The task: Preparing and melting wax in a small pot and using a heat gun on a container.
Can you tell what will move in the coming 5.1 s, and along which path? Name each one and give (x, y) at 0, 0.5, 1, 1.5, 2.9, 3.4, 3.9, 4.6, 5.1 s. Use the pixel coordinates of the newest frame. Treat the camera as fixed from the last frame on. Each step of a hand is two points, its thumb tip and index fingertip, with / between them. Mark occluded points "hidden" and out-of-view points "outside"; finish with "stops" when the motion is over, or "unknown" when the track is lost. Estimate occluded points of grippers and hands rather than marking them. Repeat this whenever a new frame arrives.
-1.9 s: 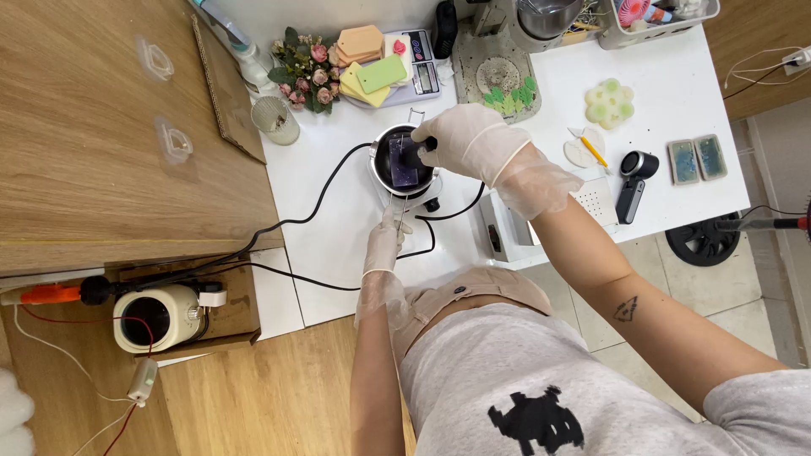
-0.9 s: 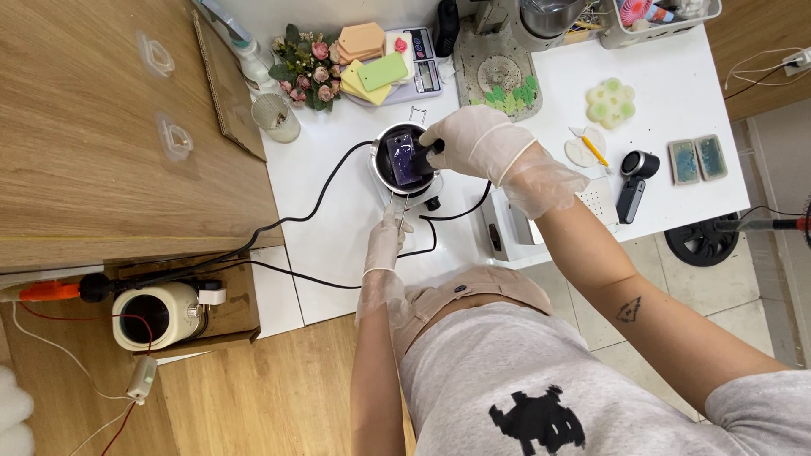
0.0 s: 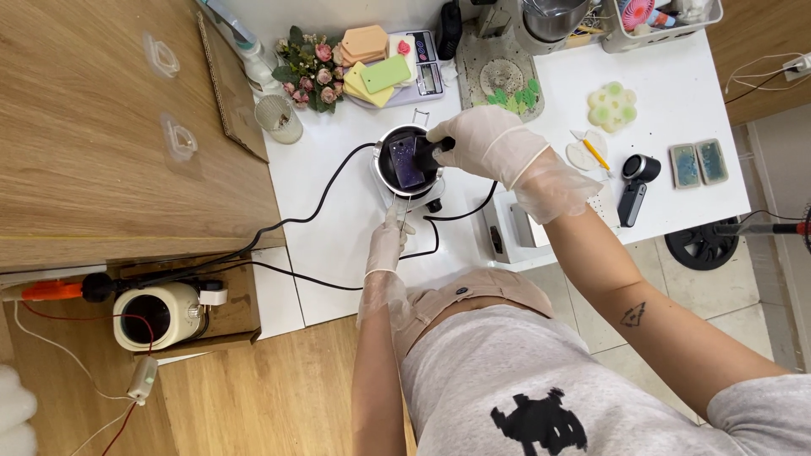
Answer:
black heat gun with red nozzle: (431, 152) (428, 142) (423, 152) (430, 145) (444, 150) (453, 167) (447, 170) (454, 168) (458, 165)
left hand: (394, 206)/(410, 235) (391, 207)/(409, 235) (391, 207)/(410, 235) (388, 207)/(408, 237) (385, 211)/(405, 239) (382, 212)/(401, 239) (380, 210)/(399, 238) (388, 211)/(386, 225) (446, 196)/(434, 140)
right hand: (438, 163)/(433, 142) (435, 151)/(427, 130) (433, 162)/(427, 140) (436, 153)/(432, 131) (451, 158)/(447, 138) (452, 181)/(459, 141) (447, 177)/(457, 148) (451, 155)/(463, 138) (448, 151)/(473, 133)

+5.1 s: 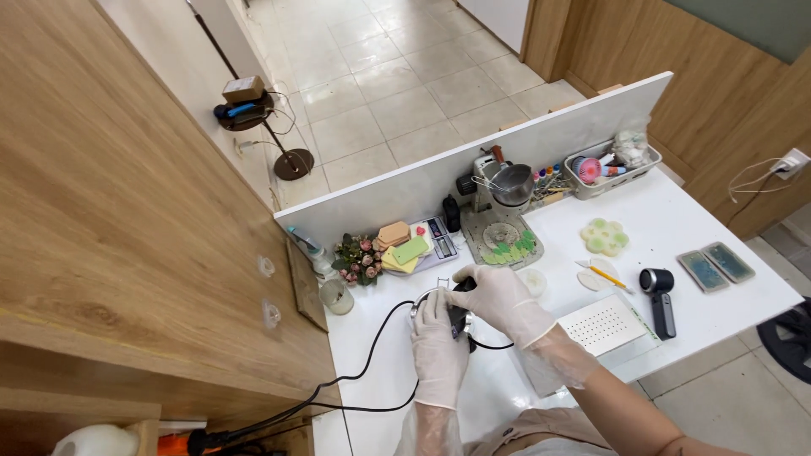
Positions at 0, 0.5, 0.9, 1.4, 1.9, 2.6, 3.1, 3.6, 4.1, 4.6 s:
black heat gun with red nozzle: (460, 304) (458, 303) (454, 304) (462, 295) (468, 300) (480, 296) (470, 299) (471, 301) (468, 299) (460, 292)
left hand: (463, 331)/(439, 291) (469, 320)/(456, 297) (466, 323)/(454, 289) (459, 316)/(425, 288) (470, 363)/(480, 377) (471, 380)/(472, 401) (463, 394)/(428, 399) (467, 392)/(448, 398) (464, 390)/(451, 397) (464, 391)/(460, 403)
right hand: (445, 297)/(461, 279) (444, 298)/(460, 291) (490, 299)/(464, 258) (463, 316)/(451, 280) (463, 315)/(463, 283) (471, 307)/(473, 280) (461, 312)/(461, 283) (461, 317)/(458, 290) (458, 315)/(456, 286) (451, 308)/(448, 280)

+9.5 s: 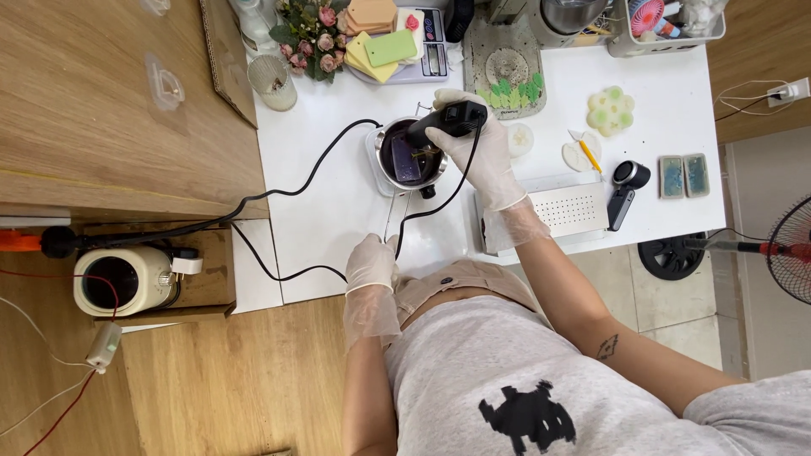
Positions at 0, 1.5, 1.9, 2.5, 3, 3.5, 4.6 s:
black heat gun with red nozzle: (446, 124) (450, 124) (451, 151) (446, 127) (450, 149) (446, 124) (448, 127)
right hand: (428, 135)/(441, 99) (436, 138)/(451, 99) (438, 162)/(445, 125) (431, 138)/(442, 103) (434, 160)/(443, 126) (431, 136)/(443, 101) (432, 138)/(443, 103)

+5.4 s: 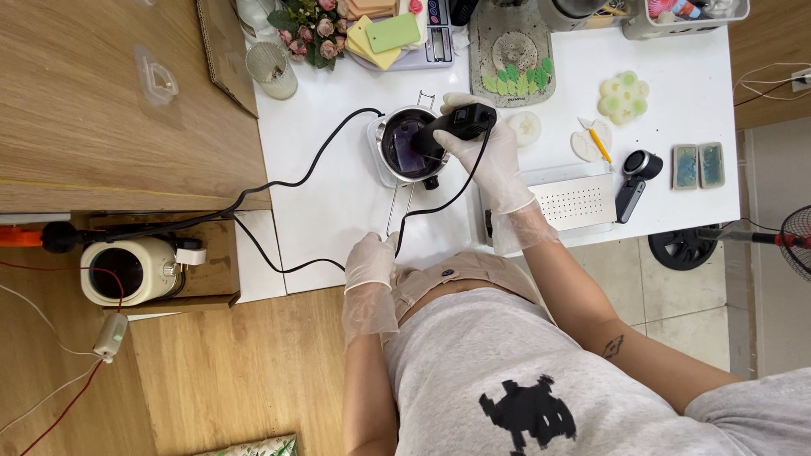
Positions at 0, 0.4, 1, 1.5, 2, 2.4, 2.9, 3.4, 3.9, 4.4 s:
black heat gun with red nozzle: (454, 128) (451, 113) (456, 134) (453, 113) (461, 138) (471, 138) (466, 137) (373, 258) (312, 281) (314, 244)
left hand: (398, 234)/(388, 253) (397, 231)/(388, 250) (397, 233)/(387, 251) (396, 231)/(388, 250) (397, 234)/(387, 253) (397, 237)/(381, 245) (397, 240)/(381, 249) (314, 311)/(322, 289) (302, 296)/(311, 284) (328, 252)/(313, 237)
right hand: (438, 138)/(449, 104) (436, 126)/(448, 88) (442, 146)/(450, 110) (437, 126)/(451, 88) (443, 152)/(459, 108) (447, 153)/(480, 116) (442, 144)/(476, 121) (361, 300)/(358, 294) (339, 324)/(311, 338) (396, 305)/(362, 266)

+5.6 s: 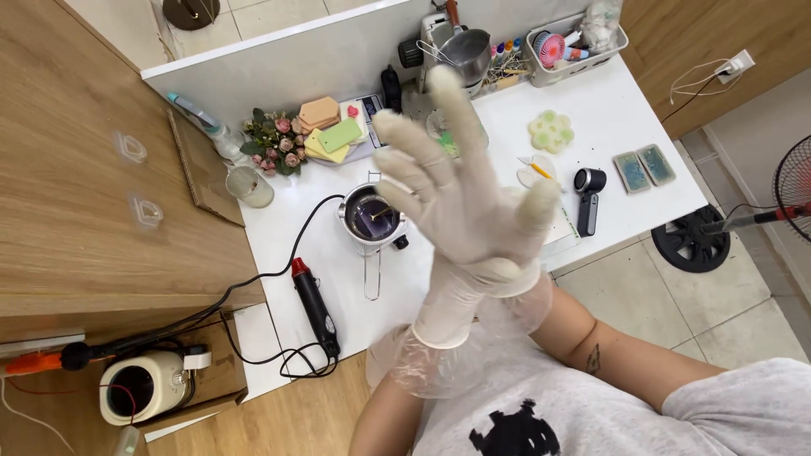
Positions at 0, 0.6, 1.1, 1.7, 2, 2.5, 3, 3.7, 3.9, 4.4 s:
gold stirring spoon: (383, 214) (383, 214) (406, 197) (391, 204) (377, 205) (373, 207) (372, 214) (382, 202) (380, 218) (387, 218)
left hand: (539, 268)/(471, 181) (538, 285)/(458, 240) (482, 300)/(414, 234) (378, 275)/(354, 271) (366, 269)/(382, 271) (358, 265)/(386, 281) (356, 264)/(383, 279) (358, 267)/(382, 280) (359, 266)/(383, 280) (366, 268)/(389, 280)
right hand: (553, 188)/(441, 81) (604, 93)/(576, 96) (411, 184)/(426, 168) (406, 192)/(405, 190) (381, 202)/(372, 202) (394, 194)/(386, 205) (395, 199)/(386, 209) (404, 195)/(396, 199) (401, 203)/(391, 213) (411, 202)/(401, 211)

